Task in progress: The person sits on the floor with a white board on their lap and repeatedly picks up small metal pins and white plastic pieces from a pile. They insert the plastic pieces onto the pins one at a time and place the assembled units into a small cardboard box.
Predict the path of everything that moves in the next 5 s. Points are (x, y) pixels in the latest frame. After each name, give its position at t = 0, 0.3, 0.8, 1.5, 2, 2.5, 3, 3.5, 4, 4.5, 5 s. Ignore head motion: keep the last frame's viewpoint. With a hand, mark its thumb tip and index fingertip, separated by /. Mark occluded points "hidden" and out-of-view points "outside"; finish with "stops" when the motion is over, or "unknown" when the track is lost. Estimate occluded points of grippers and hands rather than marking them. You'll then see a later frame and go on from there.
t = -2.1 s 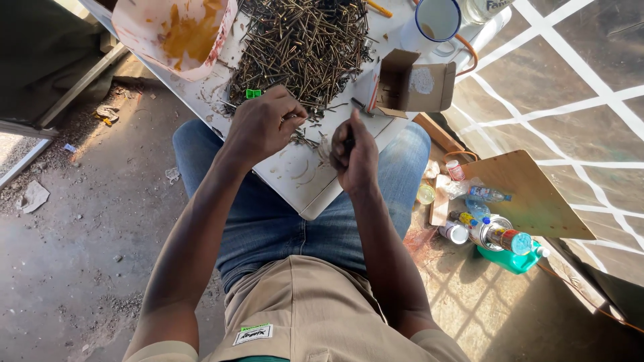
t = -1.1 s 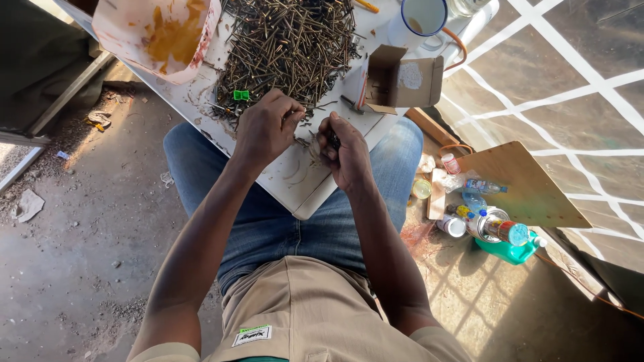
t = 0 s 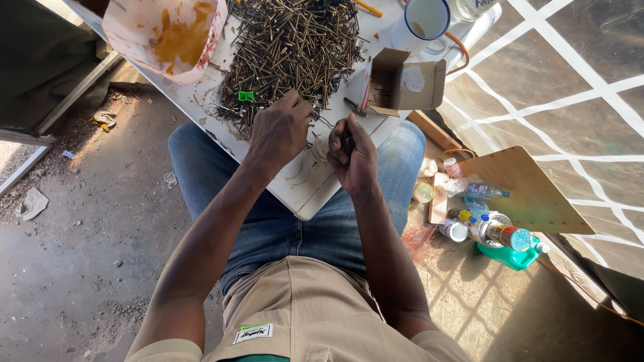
handful of small black screws: (346, 142) (347, 142) (344, 142) (344, 144) (345, 145) (342, 144) (342, 146) (342, 144) (352, 146) (350, 147) (376, 110)
left hand: (308, 115)/(308, 114) (305, 113)/(302, 117) (311, 117)/(309, 115) (310, 114)/(306, 116) (313, 115)/(309, 117) (306, 115)/(304, 115) (311, 115)/(310, 113) (298, 111)/(295, 116) (318, 126)/(316, 123) (323, 116)/(321, 118) (284, 110)/(285, 122)
right hand: (355, 116)/(336, 130) (354, 117)/(337, 131) (352, 117)/(334, 133) (351, 119)/(334, 134) (351, 119)/(334, 134) (349, 120)/(333, 134) (348, 120)/(332, 135) (347, 120)/(331, 134) (365, 116)/(342, 132) (360, 121)/(339, 135) (378, 75)/(366, 99)

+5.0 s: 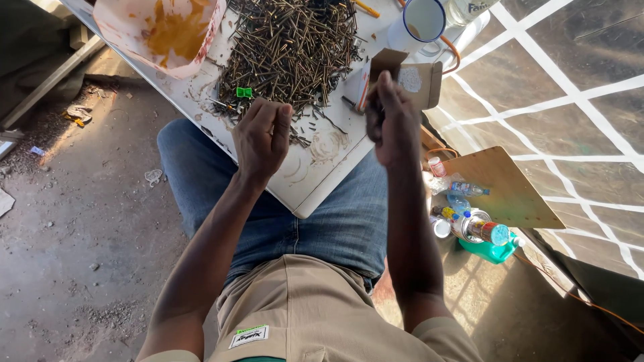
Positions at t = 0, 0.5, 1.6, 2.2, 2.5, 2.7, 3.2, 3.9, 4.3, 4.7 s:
small brown cardboard box with orange-striped side: (390, 80) (390, 80) (391, 82) (400, 91) (395, 85) (393, 73) (384, 76) stops
left hand: (288, 108)/(287, 120) (286, 114)/(284, 126) (309, 112)/(305, 119) (368, 115)/(374, 112) (367, 111)/(373, 108) (365, 109)/(372, 100) (357, 132)/(353, 120) (302, 137)/(300, 133) (306, 141)/(307, 135) (314, 139)/(312, 137)
right hand: (381, 76)/(369, 99) (376, 74)/(367, 71) (403, 67)/(403, 71) (407, 75)/(407, 71) (399, 71)/(397, 71) (401, 74)/(396, 85) (364, 126)/(357, 129) (350, 105)/(352, 108) (343, 95)/(346, 92) (319, 137)/(316, 134)

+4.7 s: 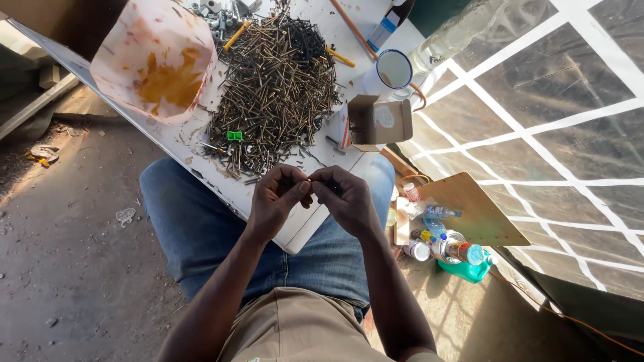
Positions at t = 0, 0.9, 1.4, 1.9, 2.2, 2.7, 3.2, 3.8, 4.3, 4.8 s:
blue and white carton: (387, 27) (385, 14) (293, 128) (262, 217) (278, 225) (293, 212) (388, 16) (379, 31) (372, 56) (372, 56)
left hand: (307, 183)/(305, 180) (296, 183)/(293, 189) (300, 190)/(258, 155) (302, 214)/(267, 176) (300, 213)/(275, 187) (318, 230)/(288, 176) (298, 199)/(289, 191) (297, 193)/(294, 197) (303, 196)/(299, 194) (293, 187)/(293, 183)
right hand: (313, 182)/(310, 179) (384, 29)/(385, 33) (313, 169)/(311, 162) (295, 256)/(294, 257) (300, 236)/(294, 235) (303, 234)/(309, 233) (389, 16)/(394, 9) (389, 0)/(408, 11) (315, 165)/(320, 162) (303, 168)/(306, 163)

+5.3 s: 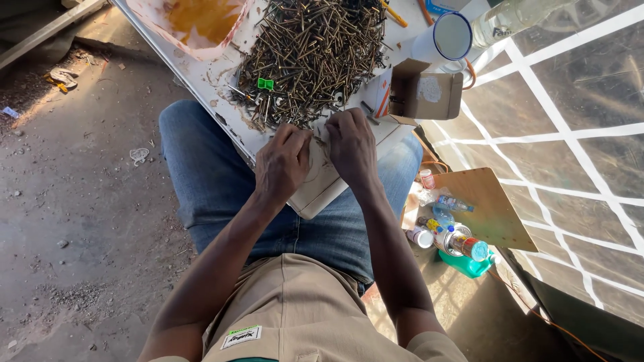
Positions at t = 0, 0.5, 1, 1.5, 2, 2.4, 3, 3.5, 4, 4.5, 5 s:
silver bolt with orange plastic piece: (240, 92) (240, 92) (240, 92) (240, 92) (240, 92) (240, 92) (240, 92) (240, 92) (240, 92) (248, 100) (308, 125)
left hand: (308, 138)/(311, 136) (312, 145)/(314, 144) (310, 146)/(313, 144) (311, 145)/(315, 141) (311, 145)/(314, 142) (309, 145)/(313, 142) (309, 147)/(311, 145) (304, 148)/(310, 146) (249, 111)/(253, 107) (252, 102)/(250, 102) (310, 127)/(307, 127)
right hand: (332, 124)/(333, 124) (323, 126)/(327, 118) (366, 124)/(361, 123) (337, 124)/(341, 121) (336, 114)/(336, 112) (338, 108)/(335, 124) (317, 114)/(318, 111) (356, 118)/(351, 119) (335, 118)/(335, 140) (334, 118)/(333, 140) (325, 115)/(315, 120)

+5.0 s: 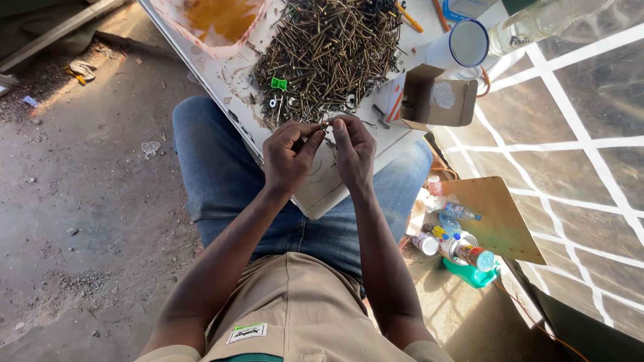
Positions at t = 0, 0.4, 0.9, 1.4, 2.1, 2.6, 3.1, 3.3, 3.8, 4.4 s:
left hand: (322, 129)/(319, 129) (317, 130)/(317, 133) (312, 128)/(312, 132) (315, 129)/(313, 131) (315, 131)/(312, 133) stops
right hand: (337, 118)/(328, 122) (328, 126)/(324, 125) (323, 125)/(322, 127) (321, 132)/(325, 133) (340, 126)/(337, 127) (311, 133)/(317, 130) (336, 129)/(328, 128) (321, 128)/(320, 130) (319, 132)/(320, 132) (325, 129)/(324, 130)

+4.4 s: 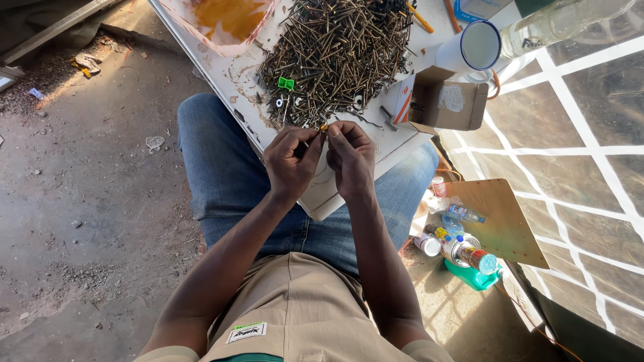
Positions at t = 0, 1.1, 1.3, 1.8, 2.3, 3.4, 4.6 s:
silver bolt with orange plastic piece: (323, 129) (320, 123) (324, 124) (325, 126) (325, 128) (322, 130) (310, 120)
left hand: (321, 131)/(315, 135) (316, 128)/(315, 129) (319, 128)/(317, 127) (320, 131)/(316, 130) (321, 134)/(316, 134) (321, 132)/(311, 139) (307, 129)/(306, 127)
right hand: (332, 128)/(330, 129) (351, 132)/(343, 131) (331, 129)/(329, 126) (327, 132)/(329, 130) (351, 138)/(344, 134) (321, 135)/(328, 134) (375, 86)/(369, 78)

